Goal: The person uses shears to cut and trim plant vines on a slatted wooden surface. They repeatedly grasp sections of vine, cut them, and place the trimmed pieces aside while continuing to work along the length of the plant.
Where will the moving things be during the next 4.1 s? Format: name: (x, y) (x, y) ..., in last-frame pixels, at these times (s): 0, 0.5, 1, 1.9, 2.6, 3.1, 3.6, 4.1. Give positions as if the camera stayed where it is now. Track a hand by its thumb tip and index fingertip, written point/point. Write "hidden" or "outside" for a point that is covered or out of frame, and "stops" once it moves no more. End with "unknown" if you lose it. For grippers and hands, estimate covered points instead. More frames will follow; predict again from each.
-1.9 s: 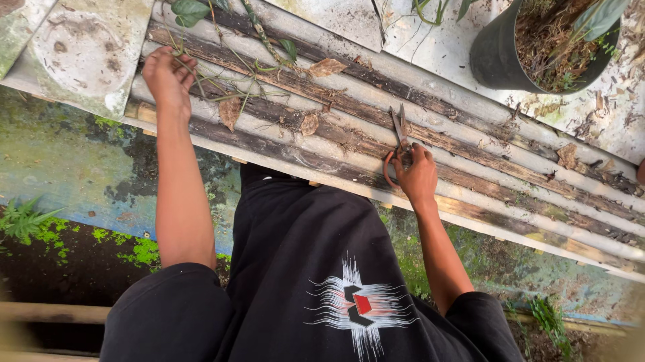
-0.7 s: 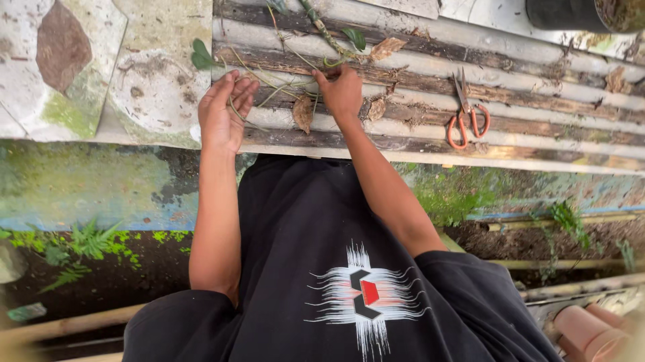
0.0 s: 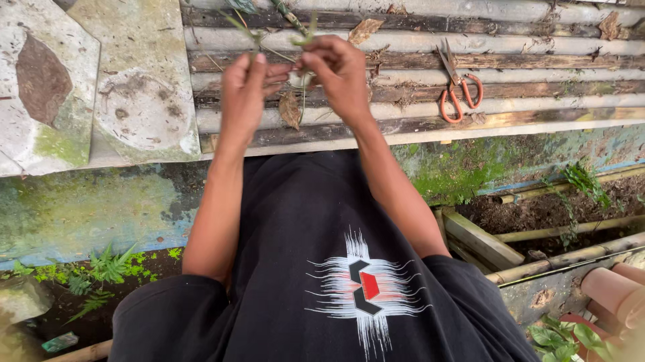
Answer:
bunch of small vine cuttings: (264, 52) (156, 80) (189, 80) (180, 105) (148, 111) (196, 70) (90, 3) (140, 13)
left hand: (257, 56)/(272, 67) (180, 80)/(196, 85) (224, 88)/(230, 94) (199, 102)/(213, 113) (164, 105)/(170, 105) (224, 72)/(221, 77) (128, 16)/(127, 24) (189, 54)/(128, 36)
right hand: (309, 51)/(305, 46) (298, 68)/(308, 64) (289, 77)/(286, 80) (282, 88)/(279, 82) (267, 95)/(271, 83) (250, 109)/(253, 102) (371, 106)/(375, 96) (455, 114)/(468, 110)

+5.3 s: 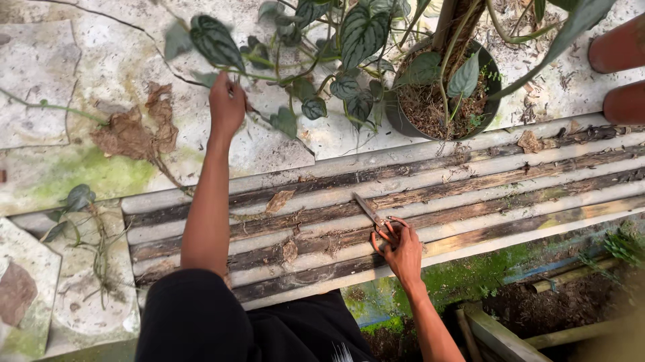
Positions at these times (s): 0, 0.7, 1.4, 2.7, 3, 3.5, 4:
orange-handled shears: (380, 223) (382, 281) (309, 294) (347, 252) (377, 244) (420, 290) (357, 265)
long leafy vine: (287, 72) (260, 204) (311, 214) (320, 217) (322, 219) (369, 204) (349, 191)
left hand: (241, 77)/(239, 53) (196, 254)/(200, 241) (220, 250)/(224, 254) (285, 154)/(284, 156) (268, 162)/(262, 150) (262, 141)/(258, 120) (379, 110)/(378, 105)
right hand: (387, 242)/(395, 224) (347, 283)/(358, 282) (285, 296)/(292, 295) (330, 239)/(332, 241) (351, 237)/(360, 238) (397, 274)/(390, 275) (336, 263)/(340, 262)

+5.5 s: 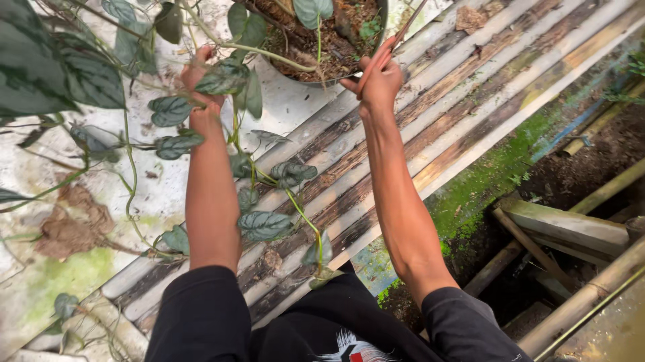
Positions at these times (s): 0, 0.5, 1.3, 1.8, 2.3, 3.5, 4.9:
orange-handled shears: (388, 50) (390, 51) (403, 80) (354, 228) outside (322, 272) hidden
long leafy vine: (247, 161) (221, 218) (244, 210) (306, 239) (358, 256) (150, 346) (220, 269)
left hand: (219, 28)/(228, 37) (194, 170)/(207, 172) (246, 195)/(248, 176) (296, 238)/(295, 227) (192, 273)/(189, 262) outside (24, 307)/outside
right hand: (368, 37)/(368, 37) (374, 46)/(368, 51) (383, 71)/(378, 84) (320, 250)/(331, 243) outside (310, 295)/(315, 288) unknown

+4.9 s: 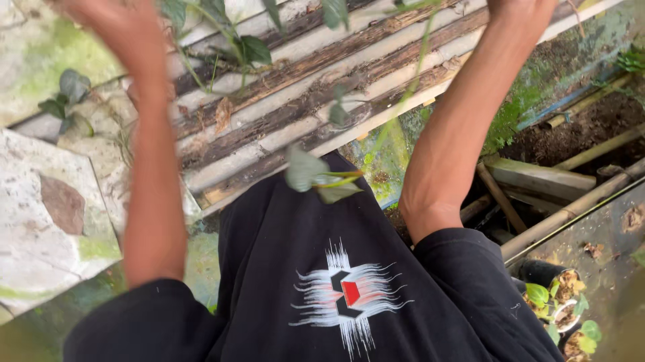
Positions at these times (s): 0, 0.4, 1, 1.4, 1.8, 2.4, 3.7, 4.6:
orange-handled shears: hidden (500, 3) (475, 47) (380, 60) (369, 39) (416, 54) (403, 119) (460, 112)
long leafy vine: (302, 40) (322, 61) (296, 73) (275, 77) (281, 78) (280, 87) (337, 95) (334, 100)
left hand: outside (287, 115)/(288, 106) (189, 31)/(185, 26) (178, 70)/(177, 66) (132, 151)/(130, 141) (82, 121)/(80, 100) (335, 121)/(314, 72) (363, 134)/(350, 133)

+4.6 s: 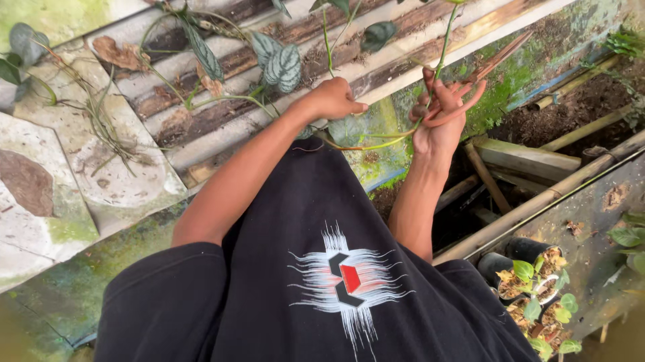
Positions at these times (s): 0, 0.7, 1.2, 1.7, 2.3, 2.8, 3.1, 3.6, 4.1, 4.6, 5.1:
orange-handled shears: (469, 85) (369, 74) (371, 56) (341, 28) (345, 37) (312, 107) (304, 107) (300, 106) (298, 105) stops
long leafy vine: (333, 70) (320, 69) (292, 42) (292, 40) (305, 32) (280, 3) (287, 7) (282, 15) stops
left hand: (362, 109)/(347, 108) (312, 96)/(308, 78) (238, 78)/(238, 62) (245, 95)/(228, 63) (285, 49)/(277, 36) (247, 40)/(232, 31) (246, 43)/(227, 30) (248, 52)/(227, 31) (242, 55)/(224, 39) (242, 56)/(223, 38) (211, 45)/(208, 36)
right hand: (440, 84)/(446, 82) (349, 55)/(348, 39) (331, 70)/(342, 70) (301, 41)/(307, 42) (291, 52)/(300, 45) (297, 120)/(311, 111) (296, 129)/(312, 125) (291, 121)/(309, 129) (293, 115)/(311, 134) (288, 113)/(307, 133) (280, 117)/(312, 123)

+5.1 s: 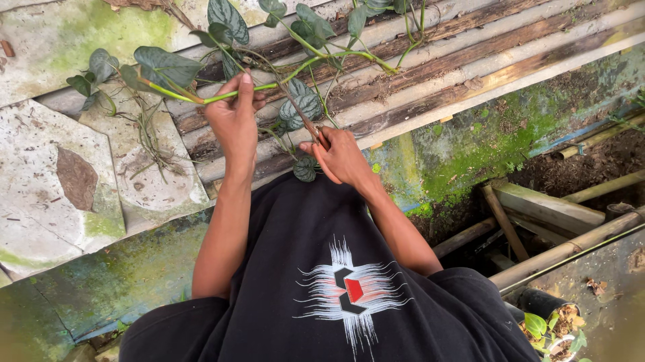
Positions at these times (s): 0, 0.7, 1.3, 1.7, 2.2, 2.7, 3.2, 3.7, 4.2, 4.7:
orange-handled shears: (315, 136) (314, 137) (313, 136) (311, 137) (310, 137) (310, 137) (309, 138) (308, 137) (317, 144) (347, 137)
vine cutting with orange-green stem: hidden hidden hidden hidden hidden hidden hidden (175, 94) (71, 142) (86, 148)
left hand: (250, 79)/(249, 71) (254, 89)/(237, 82) (258, 93)/(238, 84) (259, 93)/(240, 85) (257, 94)/(239, 86) (257, 95)/(239, 86) (257, 95)/(238, 86) (239, 91)/(220, 81) (136, 126)/(95, 126) (141, 140)/(98, 132)
right hand: (301, 144)/(330, 152) (301, 144)/(322, 154) (302, 141)/(316, 155) (300, 139)/(315, 157) (297, 141)/(321, 157) (297, 142)/(317, 156) (296, 141)/(316, 155) (295, 147)/(319, 155) (307, 163)/(327, 153) (334, 147)/(349, 146)

